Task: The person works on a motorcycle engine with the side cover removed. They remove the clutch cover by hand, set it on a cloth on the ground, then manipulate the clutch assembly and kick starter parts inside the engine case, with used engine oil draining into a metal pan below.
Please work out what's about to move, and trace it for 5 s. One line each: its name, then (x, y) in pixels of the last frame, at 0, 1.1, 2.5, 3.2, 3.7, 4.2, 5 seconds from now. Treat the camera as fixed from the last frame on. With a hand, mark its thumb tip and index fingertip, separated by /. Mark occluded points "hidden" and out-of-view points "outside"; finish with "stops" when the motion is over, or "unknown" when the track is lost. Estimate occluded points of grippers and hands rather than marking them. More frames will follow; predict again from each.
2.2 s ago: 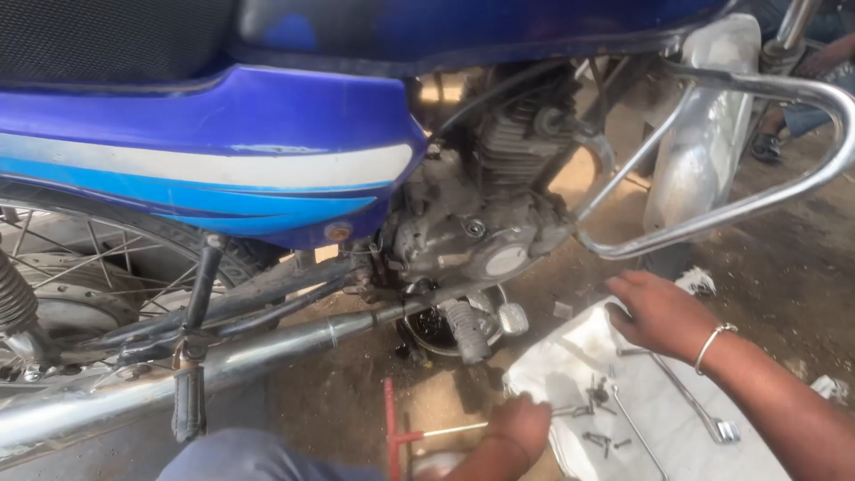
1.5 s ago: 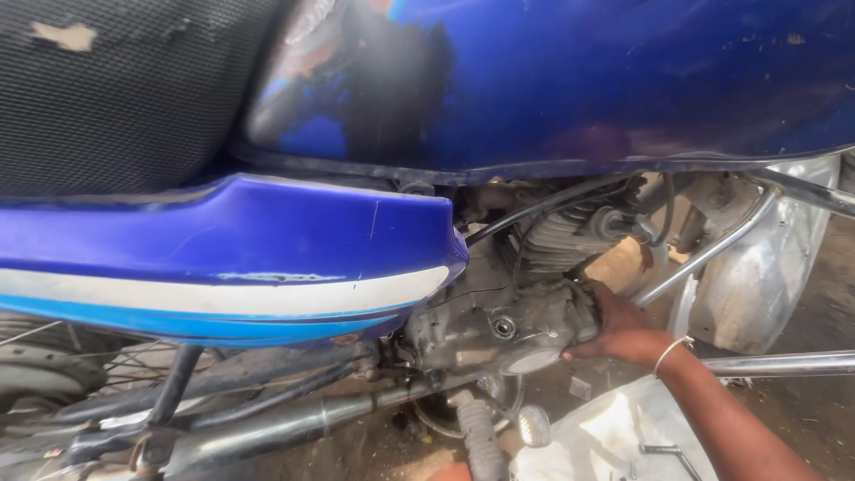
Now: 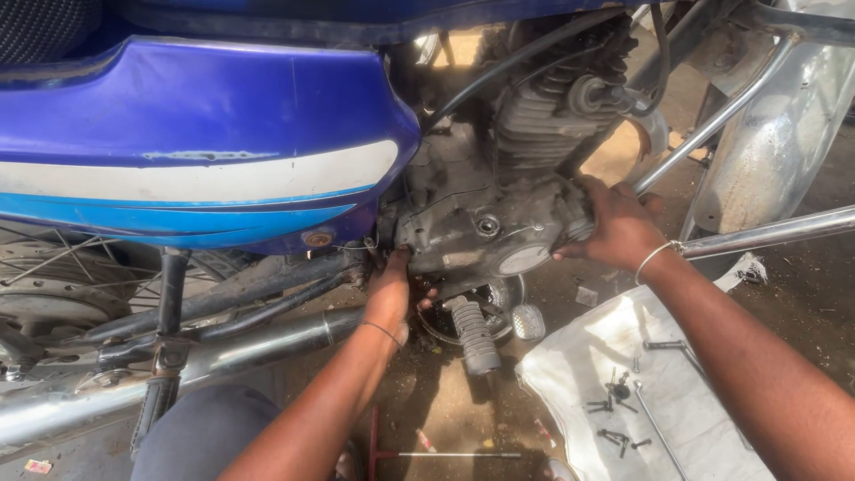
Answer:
left hand: (404, 247)/(417, 258) (398, 273)/(404, 273) (401, 267)/(397, 263) (401, 265)/(406, 259) (401, 266)/(407, 264) (403, 267)/(411, 267) (399, 278)/(410, 279)

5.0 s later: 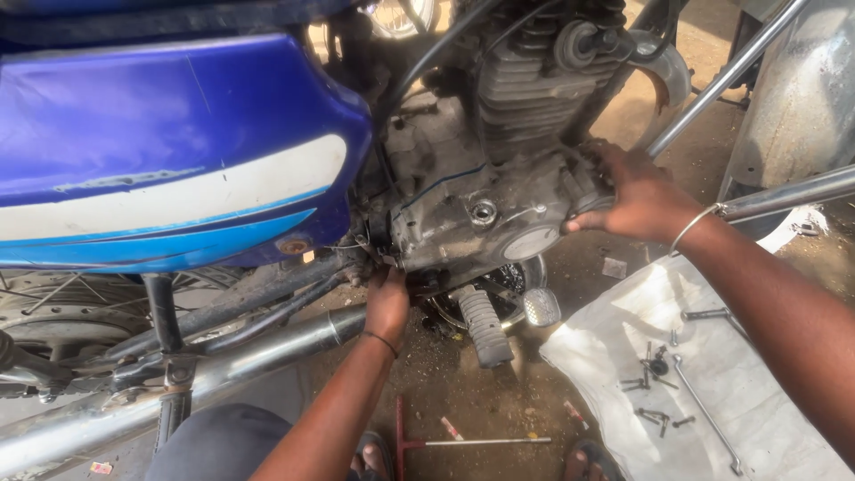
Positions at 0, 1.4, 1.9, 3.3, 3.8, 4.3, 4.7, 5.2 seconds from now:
grey metal clutch cover: (497, 220) (507, 231) (507, 231) (507, 228) (511, 232) (520, 228) (513, 236) (519, 233)
left hand: (396, 266)/(409, 267) (442, 290)/(415, 271) (435, 292)/(409, 269) (439, 298)/(410, 273) (440, 306)/(405, 269) (468, 310)/(433, 307) (460, 311)/(428, 300) (464, 308)/(428, 301)
right hand: (565, 233)/(593, 145) (575, 247)/(597, 163) (578, 247)/(604, 159) (574, 236)/(589, 147) (580, 244)/(597, 157) (590, 233)/(604, 148) (592, 250)/(611, 155) (591, 241)/(610, 154)

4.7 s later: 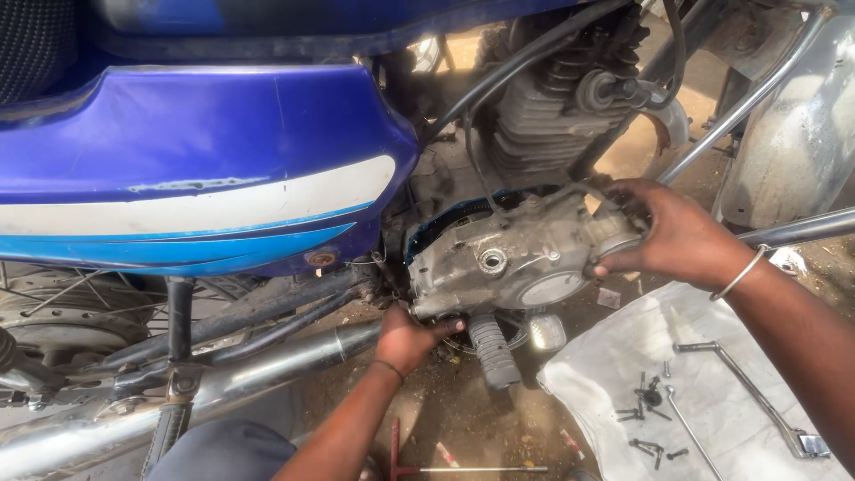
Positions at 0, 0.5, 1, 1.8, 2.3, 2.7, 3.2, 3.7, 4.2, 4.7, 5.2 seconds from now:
grey metal clutch cover: (518, 258) (524, 255) (527, 254) (520, 251) (513, 246) (518, 242) (519, 250) (508, 241) (505, 244) (506, 235) (515, 237)
left hand: (462, 329)/(430, 316) (467, 325)/(431, 317) (437, 317)/(422, 308) (431, 317)/(418, 317) (428, 322)/(420, 318) (430, 313)/(419, 302) (436, 298)/(412, 277) (430, 298)/(416, 280) (431, 292)/(418, 274) (427, 295)/(405, 282) (431, 306)/(416, 295)
right hand: (595, 276)/(614, 187) (594, 267)/(613, 187) (599, 271)/(605, 197) (585, 258)/(604, 195) (577, 238)/(592, 187) (600, 185)/(597, 189) (626, 209)/(628, 221) (606, 169)/(619, 211) (598, 184)/(610, 207) (600, 164)/(614, 192) (603, 156)/(617, 189)

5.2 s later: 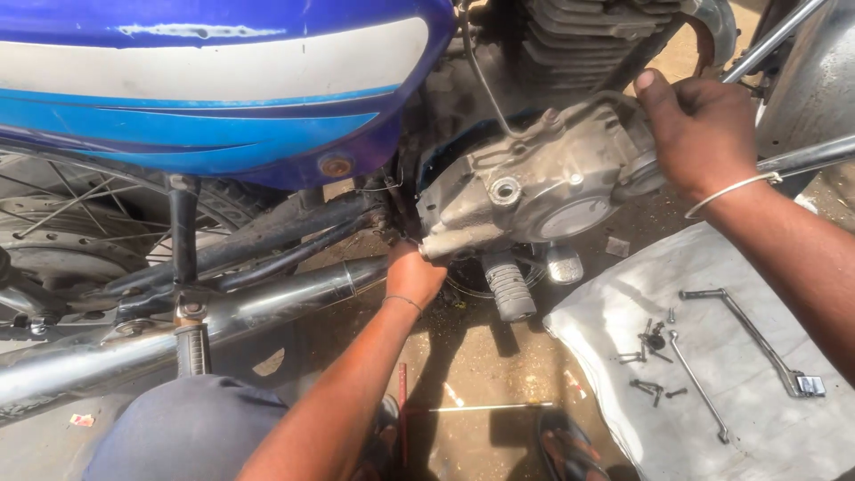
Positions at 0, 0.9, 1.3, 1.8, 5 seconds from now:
grey metal clutch cover: (534, 184) (537, 204) (536, 206) (556, 198) hidden
left hand: (441, 262)/(425, 252) (442, 273)/(434, 260) (442, 277)/(436, 265) (437, 274)/(432, 266) (263, 357)/(229, 293)
right hand: (643, 84)/(653, 126) (634, 110)/(652, 149) (624, 105)/(641, 136) (692, 111)/(692, 158) unknown

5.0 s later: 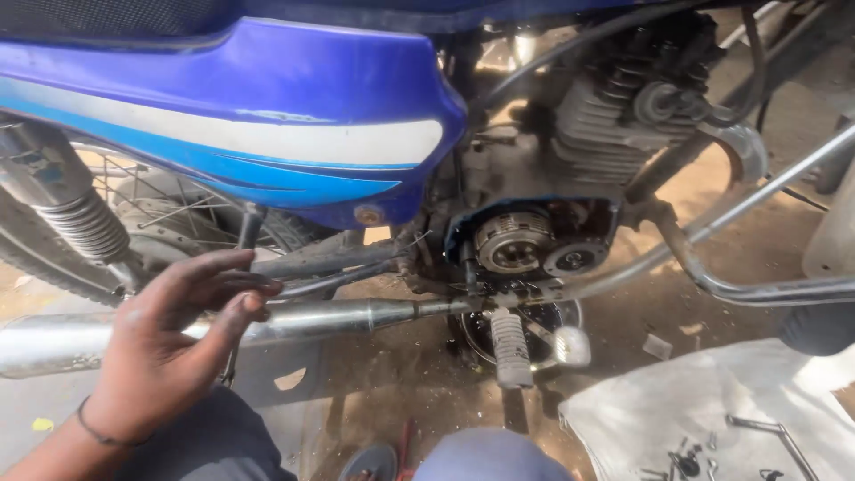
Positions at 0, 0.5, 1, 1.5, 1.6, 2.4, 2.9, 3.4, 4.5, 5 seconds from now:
kick starter coil spring: hidden hidden hidden hidden hidden hidden (460, 270) (465, 281) (454, 299) (463, 293)
left hand: (249, 304)/(241, 255) (433, 339)/(424, 325) (467, 278)/(469, 293) (439, 231)/(448, 237) (439, 228)/(448, 231) (446, 247)/(459, 245) (446, 251)/(468, 254) (449, 262)/(459, 267) (439, 287)/(458, 291) (445, 280)/(459, 289)

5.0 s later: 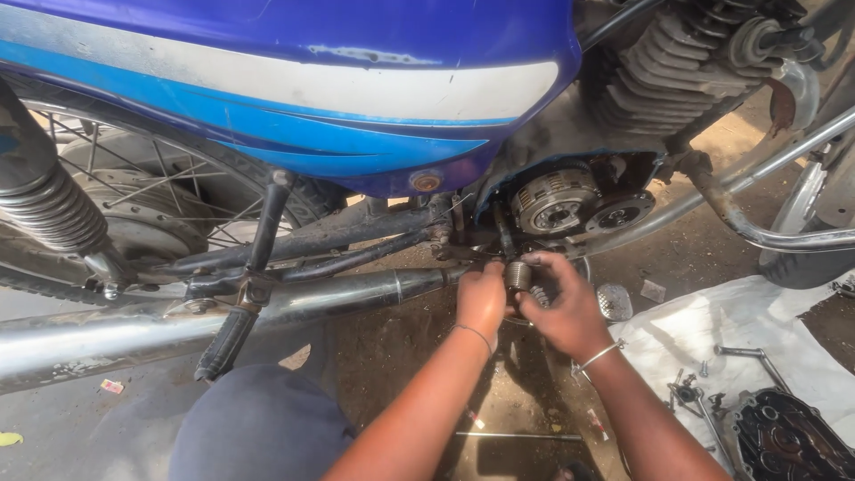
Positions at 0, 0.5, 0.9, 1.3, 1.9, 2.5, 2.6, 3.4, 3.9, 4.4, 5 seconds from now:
kick starter coil spring: (518, 277) (538, 274) (537, 274) (548, 272) (554, 268) (547, 267) (552, 266) (549, 264) (548, 263) (552, 265) (556, 273)
left hand: (493, 263)/(506, 270) (507, 225)/(498, 210) (507, 226)/(502, 214) (506, 224)/(502, 208) (501, 215)/(510, 208) (499, 216)/(509, 209) (502, 215)/(509, 206) (507, 219)/(514, 212) (505, 208)/(501, 202) (506, 209)/(508, 203) (504, 210)/(509, 210)
right hand: (521, 298)/(527, 261) (537, 293)/(548, 259) (536, 293)/(545, 259) (544, 291)/(558, 259) (555, 287)/(569, 252) (547, 284)/(558, 251) (549, 282)/(559, 249) (547, 278)/(555, 247) (550, 278)/(559, 247) (554, 282)/(560, 249) (558, 288)/(565, 254)

